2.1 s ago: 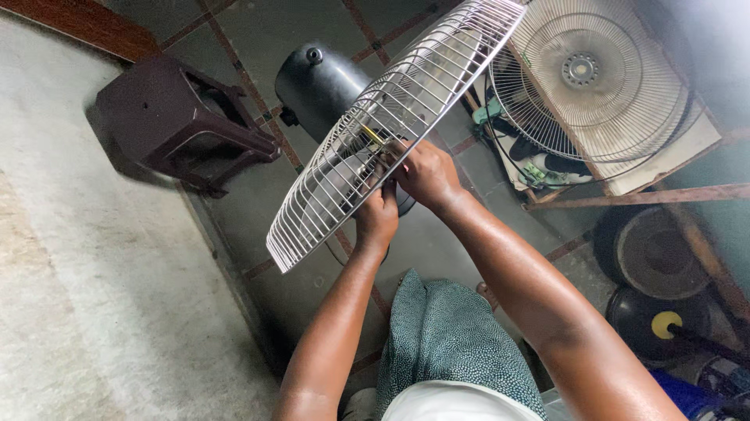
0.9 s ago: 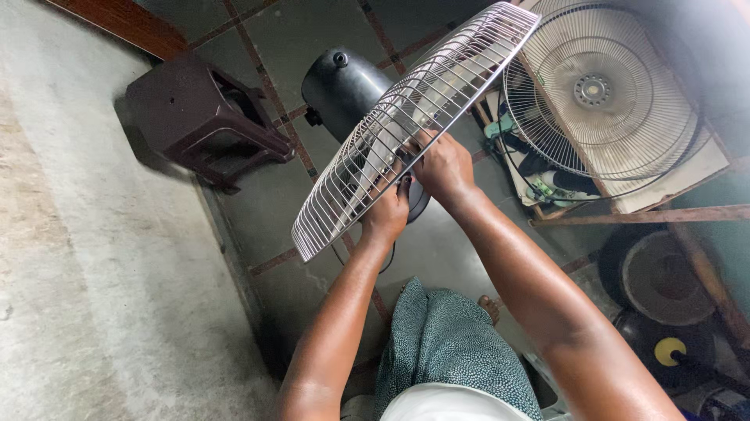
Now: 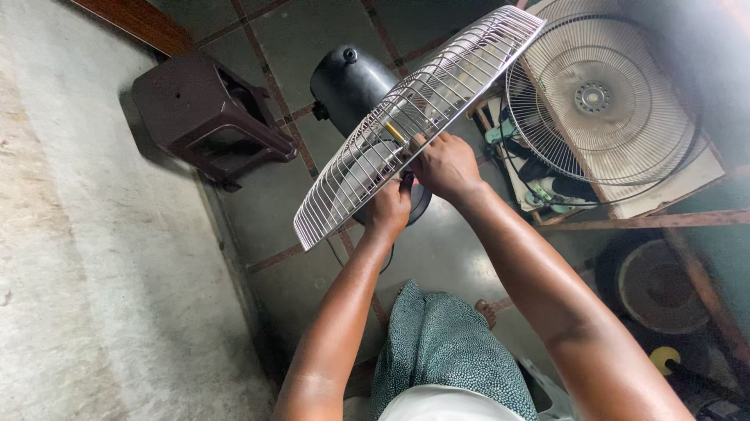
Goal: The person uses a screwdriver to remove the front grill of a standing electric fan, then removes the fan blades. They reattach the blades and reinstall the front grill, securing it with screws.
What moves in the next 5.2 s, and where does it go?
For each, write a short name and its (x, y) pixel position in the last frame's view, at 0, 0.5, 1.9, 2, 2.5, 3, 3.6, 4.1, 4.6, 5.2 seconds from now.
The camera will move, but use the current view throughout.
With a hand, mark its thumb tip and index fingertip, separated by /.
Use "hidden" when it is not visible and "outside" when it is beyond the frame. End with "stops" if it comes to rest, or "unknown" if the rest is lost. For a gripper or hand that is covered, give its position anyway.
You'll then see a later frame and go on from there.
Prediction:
red-handled screwdriver: (415, 181) hidden hidden hidden hidden hidden hidden hidden (417, 165) hidden
left hand: (410, 177)/(412, 178) (408, 181)/(406, 168) (403, 184)/(408, 165) (405, 182)/(408, 162) (409, 179)/(407, 159) (404, 184)/(404, 165) (410, 181)/(412, 157) (406, 175)/(405, 150) (408, 176)/(404, 154) (419, 169)/(420, 153)

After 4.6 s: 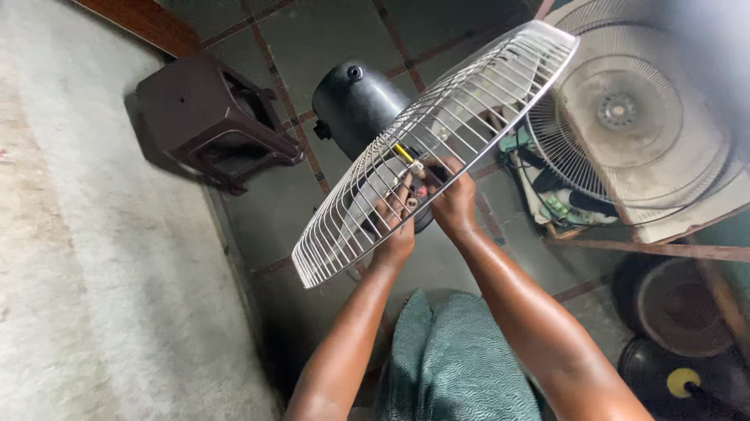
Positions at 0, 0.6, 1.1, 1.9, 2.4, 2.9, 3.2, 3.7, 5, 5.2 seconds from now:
red-handled screwdriver: (422, 191) hidden hidden (468, 178) (529, 187) (541, 182) (545, 173) (546, 161) stops
metal three-blade fan propeller: (414, 167) (409, 169) (409, 168) (401, 158) (401, 146) (402, 152) (405, 154) (405, 161) (412, 164) (412, 165)
left hand: (412, 202)/(407, 179) (423, 197)/(424, 180) (424, 184)/(424, 168) (423, 181)/(417, 164) (409, 155)/(413, 152) (408, 161)/(414, 156) (413, 161)/(421, 160) (410, 163)/(418, 165) (419, 171)/(418, 163) (419, 171)/(418, 163)
right hand: (420, 173)/(427, 162) (428, 174)/(429, 161) (427, 190)/(428, 165) (473, 199)/(468, 180) (522, 197)/(504, 179) (518, 195)/(509, 178) (520, 187)/(515, 173) (521, 183)/(523, 172) (519, 180)/(519, 169) (521, 188)/(515, 170)

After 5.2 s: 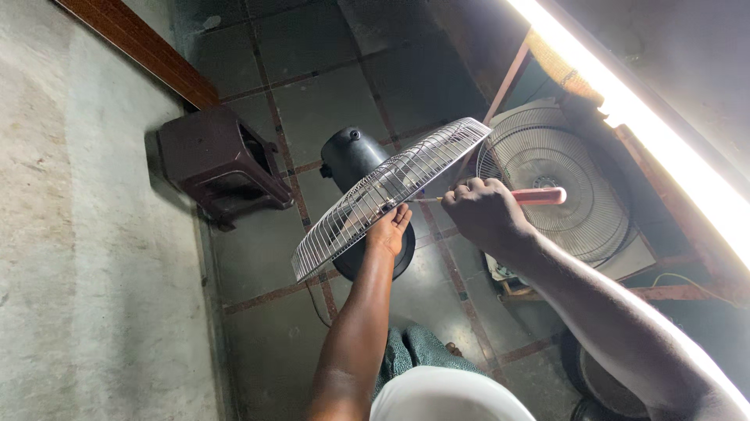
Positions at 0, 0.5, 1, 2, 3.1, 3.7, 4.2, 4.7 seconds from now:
red-handled screwdriver: (480, 198) (478, 198) (469, 193) (469, 177) (470, 182) (467, 177) (471, 184) (480, 179)
right hand: (461, 213)/(457, 199) (459, 212)/(453, 198) (448, 212)/(444, 201) (450, 203)/(451, 193) (437, 207)/(428, 189) (433, 203)/(427, 191) (436, 207)/(434, 201) (444, 207)/(444, 198)

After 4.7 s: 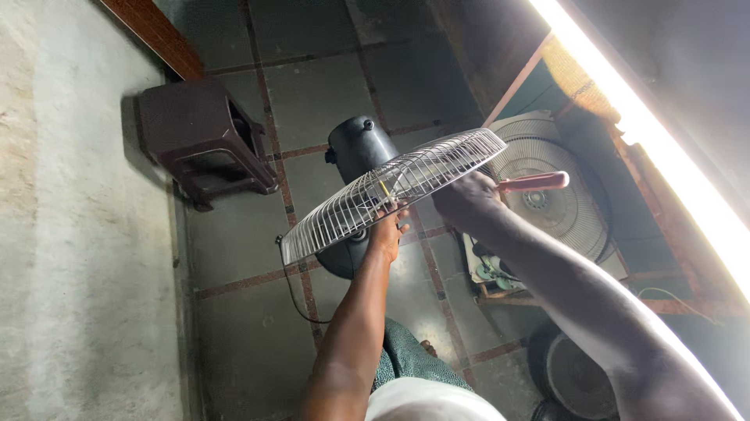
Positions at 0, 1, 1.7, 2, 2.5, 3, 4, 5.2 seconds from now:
red-handled screwdriver: (492, 187) (488, 182) (483, 174) (486, 172) (487, 184) (475, 174) (463, 178) (477, 185)
right hand: (453, 210)/(454, 202) (449, 205)/(441, 190) (437, 203)/(433, 189) (432, 200)/(427, 187) (429, 200)/(429, 190) (429, 198)/(428, 190) (417, 203)/(422, 195) (431, 202)/(436, 195)

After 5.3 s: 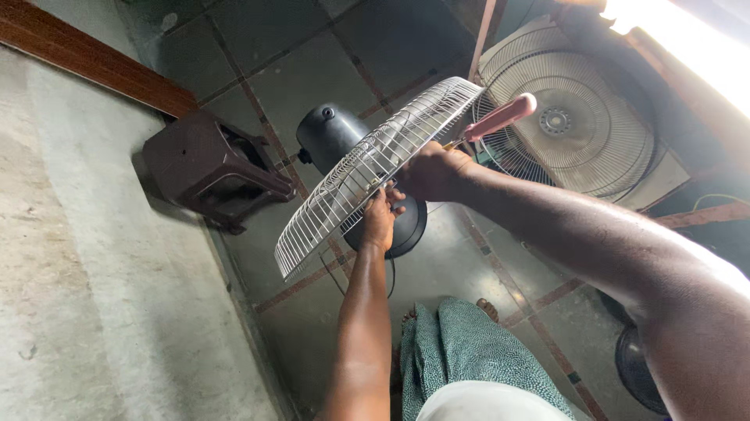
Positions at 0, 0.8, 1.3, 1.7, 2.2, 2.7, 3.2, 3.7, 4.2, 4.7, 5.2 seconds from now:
red-handled screwdriver: (457, 141) (477, 175) (505, 181) (505, 176) (482, 221) (451, 241) (441, 230) (429, 224) (416, 224) (411, 247) (397, 236)
metal three-blade fan propeller: (376, 184) (382, 179) (376, 179) (381, 183) (372, 199) stops
left hand: (379, 186)/(390, 183) (382, 185)/(393, 183) (380, 197)/(390, 196) (389, 223)/(388, 220) (422, 285)/(421, 282) (416, 287)/(413, 283) (418, 293)/(416, 288) (394, 263)/(385, 252) (399, 266)/(386, 250) (396, 266)/(381, 256) (375, 262)/(363, 256)
right hand: (416, 177)/(422, 172) (421, 192)/(426, 190) (444, 185)/(441, 176) (457, 175)/(444, 131) (440, 201)/(433, 189) (438, 242)/(425, 217) (427, 228)/(434, 187) (416, 220)/(430, 176) (409, 226)/(422, 185) (406, 247)/(418, 213) (394, 240)/(409, 209)

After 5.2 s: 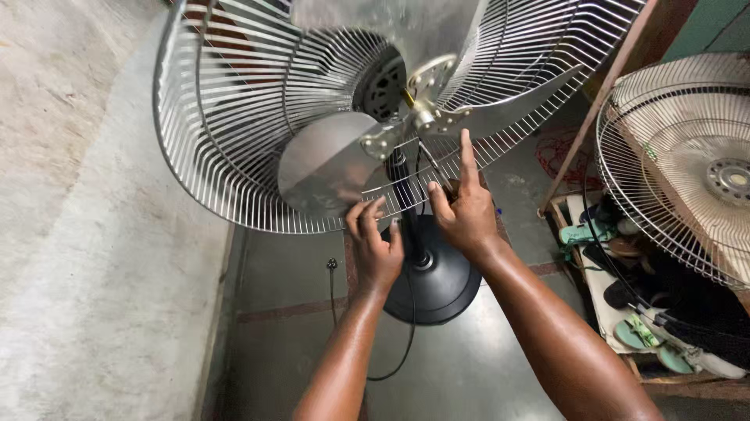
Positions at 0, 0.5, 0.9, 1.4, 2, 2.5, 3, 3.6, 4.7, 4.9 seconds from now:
red-handled screwdriver: (442, 175) (475, 138) (454, 164) (477, 181) (468, 143) (440, 186) (471, 189) (504, 198) (489, 148) (491, 246)
metal three-blade fan propeller: (422, 115) (419, 101) (414, 107) (438, 122) (435, 116) (417, 109) stops
left hand: (395, 224)/(381, 199) (395, 231)/(385, 209) (393, 231)/(390, 213) (394, 232)/(397, 219) (380, 210)/(362, 188) (380, 235)/(383, 207) (381, 239)/(382, 212) (364, 216)/(349, 218) (406, 232)/(408, 230) (437, 261)/(436, 259)
right hand: (434, 185)/(475, 130) (477, 156)/(515, 95) (458, 189)/(457, 144) (474, 180)/(529, 130) (469, 160)/(525, 104) (432, 203)/(432, 195) (456, 197)/(459, 173) (488, 178)/(501, 170) (491, 160)/(511, 121) (439, 218)/(432, 202)

